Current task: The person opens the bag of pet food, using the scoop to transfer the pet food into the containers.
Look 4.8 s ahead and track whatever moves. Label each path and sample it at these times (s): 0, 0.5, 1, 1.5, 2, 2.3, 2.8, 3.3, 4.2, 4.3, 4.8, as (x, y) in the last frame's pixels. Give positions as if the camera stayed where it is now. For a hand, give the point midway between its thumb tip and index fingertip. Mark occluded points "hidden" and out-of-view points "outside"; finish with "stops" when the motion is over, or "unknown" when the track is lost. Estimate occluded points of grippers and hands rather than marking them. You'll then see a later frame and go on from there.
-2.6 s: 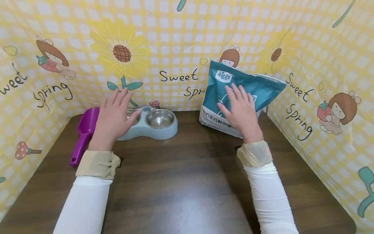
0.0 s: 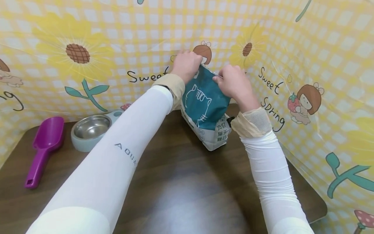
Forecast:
left hand: (192, 63) (195, 76) (210, 80) (212, 81) (214, 81) (211, 81) (211, 81) (210, 80) (209, 85) (209, 84) (205, 79)
right hand: (212, 82) (214, 81) (216, 82) (217, 84) (217, 85) (219, 85) (220, 85) (222, 84) (219, 85) (219, 84) (211, 80)

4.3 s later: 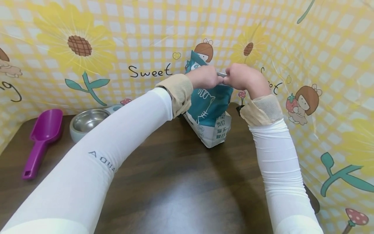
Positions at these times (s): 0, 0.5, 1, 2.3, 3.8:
left hand: (210, 82) (206, 76) (202, 74) (198, 82) unknown
right hand: (220, 83) (212, 78) (210, 78) (209, 81) unknown

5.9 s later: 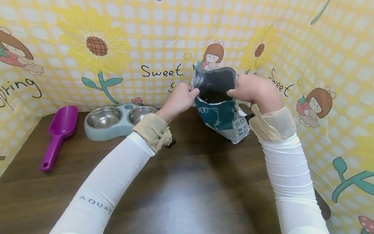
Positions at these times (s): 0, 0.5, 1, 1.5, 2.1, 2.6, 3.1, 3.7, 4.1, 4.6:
teal and white pet food bag: (219, 104) (214, 108) (207, 112) (205, 116) (207, 113) (207, 110) (215, 110) (211, 117) (210, 118) (211, 120)
left hand: (186, 95) (179, 104) (173, 117) (171, 128) (176, 113) (186, 113) (194, 114) (178, 129) (176, 132) (190, 146)
right hand: (226, 95) (224, 104) (214, 113) (205, 123) (208, 117) (208, 120) (218, 119) (218, 121) (216, 119) (219, 118)

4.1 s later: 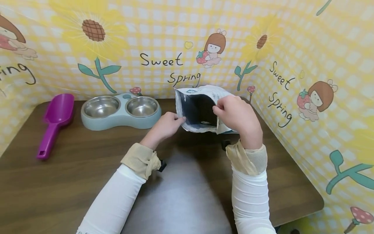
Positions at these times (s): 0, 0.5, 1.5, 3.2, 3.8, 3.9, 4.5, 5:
purple plastic scoop: (56, 120) (56, 120) (56, 120) hidden hidden hidden hidden (88, 100)
left hand: (176, 122) (189, 137) (182, 130) unknown
right hand: (216, 110) (220, 109) (214, 122) (219, 119) stops

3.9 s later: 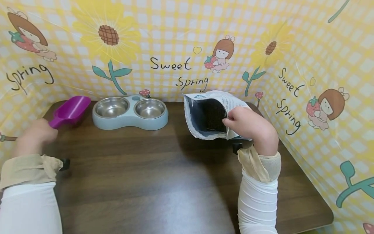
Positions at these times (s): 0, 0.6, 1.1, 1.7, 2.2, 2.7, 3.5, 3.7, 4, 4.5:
purple plastic scoop: hidden hidden (100, 100) (132, 112) (164, 114) (183, 116) (193, 118) (194, 118) (196, 119) (197, 122)

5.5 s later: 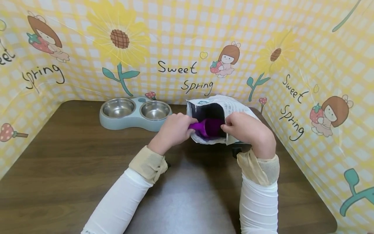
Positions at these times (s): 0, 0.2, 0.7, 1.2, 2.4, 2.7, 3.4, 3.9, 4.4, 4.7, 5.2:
purple plastic scoop: (205, 127) (203, 126) (200, 126) (199, 124) (184, 117) (178, 117) (160, 115) (142, 111) (134, 109) (137, 109) (137, 109)
left hand: (190, 127) (188, 127) (180, 126) (178, 126) (159, 121) (154, 119) (135, 119) (120, 117) (115, 114) (117, 115) (120, 113)

